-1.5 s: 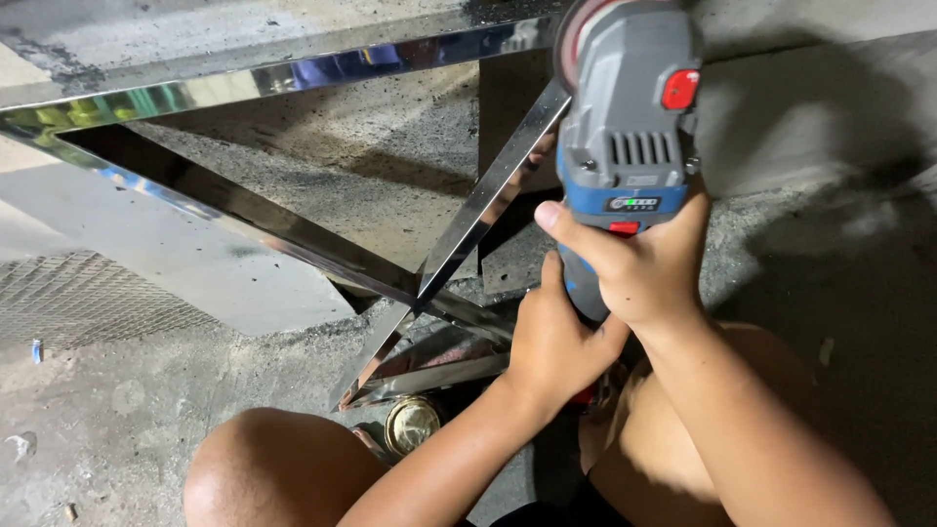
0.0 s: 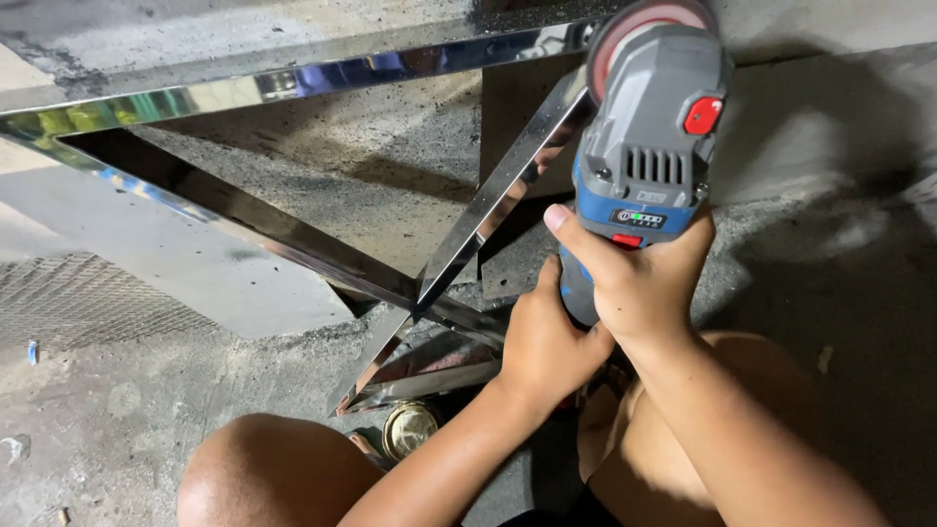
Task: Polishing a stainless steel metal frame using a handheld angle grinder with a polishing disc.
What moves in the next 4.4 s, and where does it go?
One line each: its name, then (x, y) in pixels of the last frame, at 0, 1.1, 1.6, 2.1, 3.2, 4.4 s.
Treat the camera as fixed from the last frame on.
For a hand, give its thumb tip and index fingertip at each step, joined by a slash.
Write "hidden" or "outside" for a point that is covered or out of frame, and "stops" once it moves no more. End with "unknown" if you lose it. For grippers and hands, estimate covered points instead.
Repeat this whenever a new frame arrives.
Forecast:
grey and blue angle grinder: (641, 173) (581, 165) (584, 159) (592, 161) (560, 166) (741, 132)
left hand: (611, 309)/(577, 275) (597, 310)/(557, 272) (591, 312)/(549, 277) (591, 312)/(548, 280) (593, 311)/(550, 258) (683, 292)/(623, 246)
right hand: (557, 204)/(605, 199) (503, 213)/(548, 163) (501, 206)/(554, 176) (505, 204)/(554, 179) (488, 221)/(539, 152) (646, 162)/(689, 151)

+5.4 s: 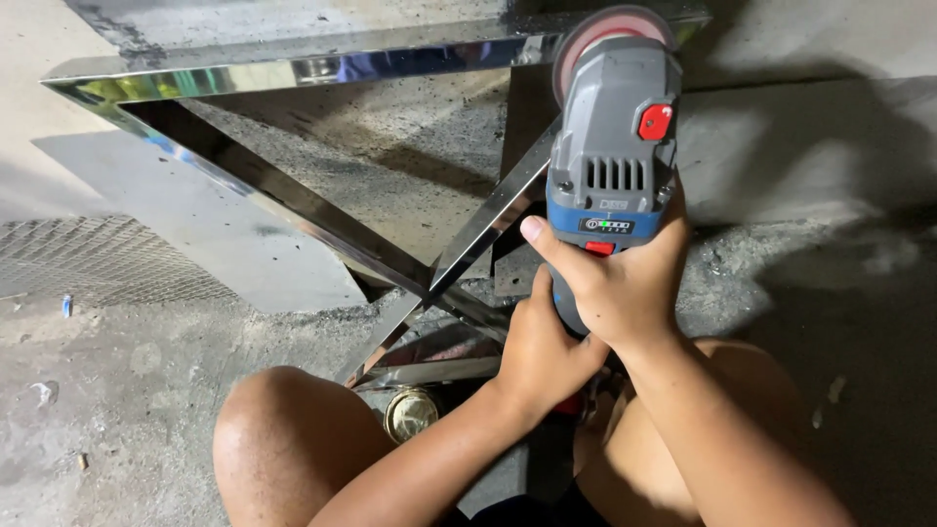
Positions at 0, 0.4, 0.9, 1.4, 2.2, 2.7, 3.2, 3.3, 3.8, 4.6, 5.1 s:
grey and blue angle grinder: (612, 181) (609, 172) (581, 176) (616, 175) (607, 176) (582, 178) (642, 175) (666, 175) (690, 204) (632, 186) (620, 179)
left hand: (604, 322)/(569, 274) (598, 318)/(561, 276) (588, 320)/(550, 282) (598, 319)/(567, 277) (599, 320)/(560, 273) (591, 321)/(553, 280) (612, 326)/(569, 282) (619, 329)/(580, 291) (621, 336)/(582, 262) (600, 319)/(574, 273) (590, 316)/(562, 270)
right hand: (533, 217)/(591, 182) (523, 210)/(578, 173) (503, 217)/(548, 191) (528, 208)/(577, 191) (524, 213)/(569, 185) (503, 219)/(553, 183) (547, 212)/(592, 200) (567, 209)/(598, 195) (593, 252)/(620, 215) (551, 227)/(571, 217) (539, 222)/(574, 210)

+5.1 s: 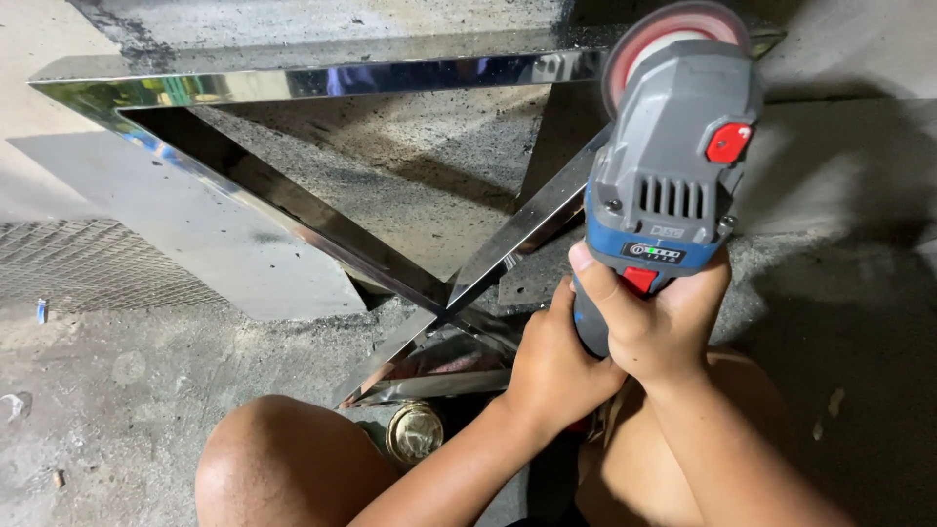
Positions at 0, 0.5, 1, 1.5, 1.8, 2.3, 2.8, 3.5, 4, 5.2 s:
grey and blue angle grinder: (666, 201) (635, 201) (654, 194) (666, 191) (640, 194) (643, 196) (688, 206) (640, 208) (677, 205) (664, 202)
left hand: (626, 343)/(591, 291) (617, 345)/(585, 284) (619, 344)/(587, 289) (624, 346)/(591, 300) (627, 350)/(589, 305) (626, 349)/(589, 309) (633, 351)/(598, 309) (620, 354)/(586, 305) (636, 356)/(601, 308) (627, 348)/(594, 297)
right hand: (584, 247)/(622, 235) (561, 251)/(600, 227) (572, 240)/(610, 219) (581, 235)/(614, 213) (564, 244)/(601, 231) (569, 247)/(607, 219) (604, 249)/(680, 194) (570, 254)/(608, 241) (601, 248)/(658, 207) (586, 245)/(637, 218)

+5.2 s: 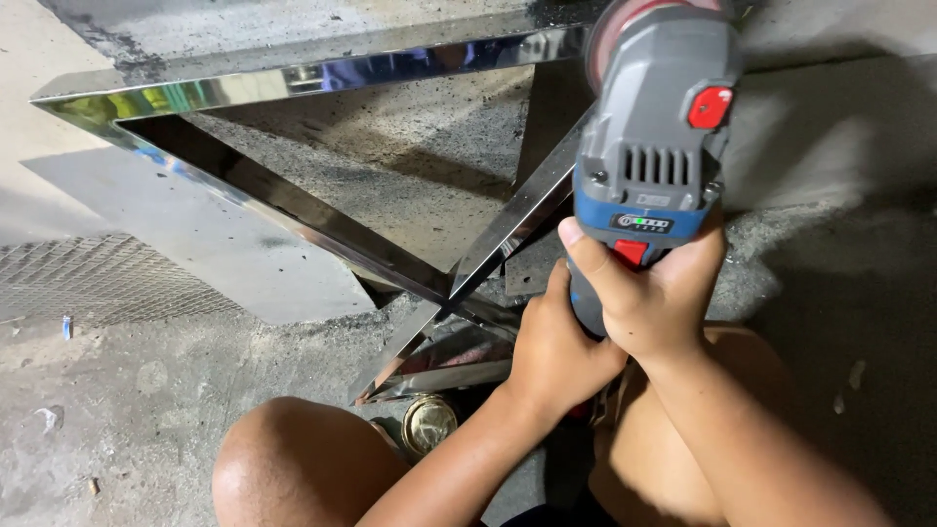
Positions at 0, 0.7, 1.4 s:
grey and blue angle grinder: (651, 176) (666, 179) (681, 168)
right hand: (573, 223)/(622, 192) (590, 225)/(642, 187) (591, 213)/(631, 190)

